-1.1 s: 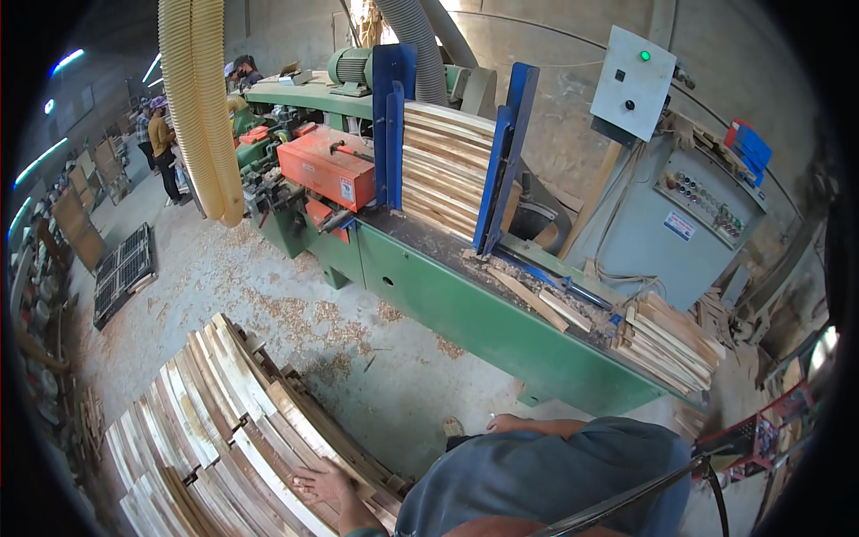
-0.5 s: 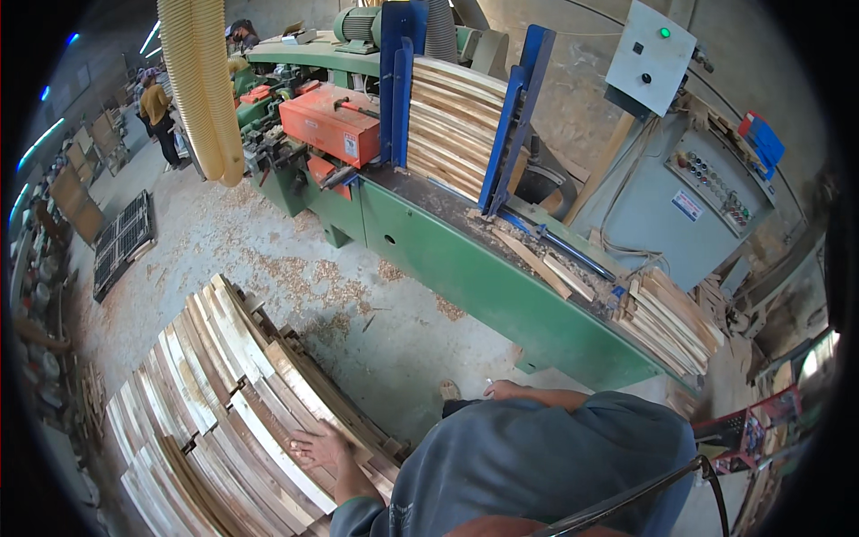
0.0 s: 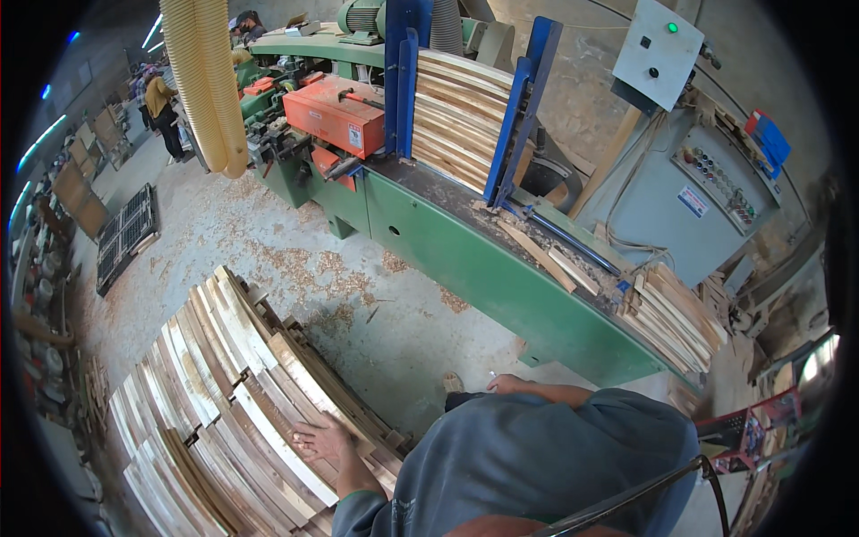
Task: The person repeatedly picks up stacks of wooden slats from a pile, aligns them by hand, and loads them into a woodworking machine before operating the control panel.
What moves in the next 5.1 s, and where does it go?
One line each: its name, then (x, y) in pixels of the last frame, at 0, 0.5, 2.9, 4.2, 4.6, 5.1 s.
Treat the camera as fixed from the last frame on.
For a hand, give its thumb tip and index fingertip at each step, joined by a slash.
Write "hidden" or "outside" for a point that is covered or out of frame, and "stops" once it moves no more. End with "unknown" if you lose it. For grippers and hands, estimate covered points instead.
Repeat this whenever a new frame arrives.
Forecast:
right hand: (493, 396)/(485, 388) (503, 352)/(498, 342) (506, 364)/(498, 360) (322, 489)/(296, 487) (320, 482)/(293, 480) (317, 484)/(291, 481)

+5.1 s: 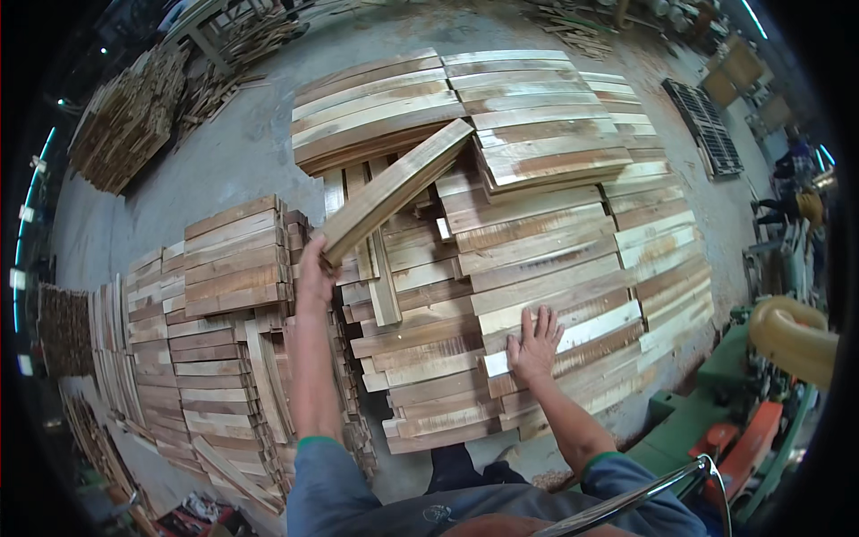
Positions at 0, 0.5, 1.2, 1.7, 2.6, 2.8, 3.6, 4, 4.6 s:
stack of wooden slats: (397, 191) (478, 241) (556, 428) (657, 495) outside outside hidden hidden hidden
left hand: (320, 237)/(326, 238) (484, 323)/(471, 318) (526, 416)/(593, 413) (665, 474)/(666, 481) (677, 530)/outside outside unknown
right hand: (515, 339)/(532, 311) (485, 278)/(478, 257) (589, 480)/(546, 455) outside/(638, 516) outside outside outside outside outside

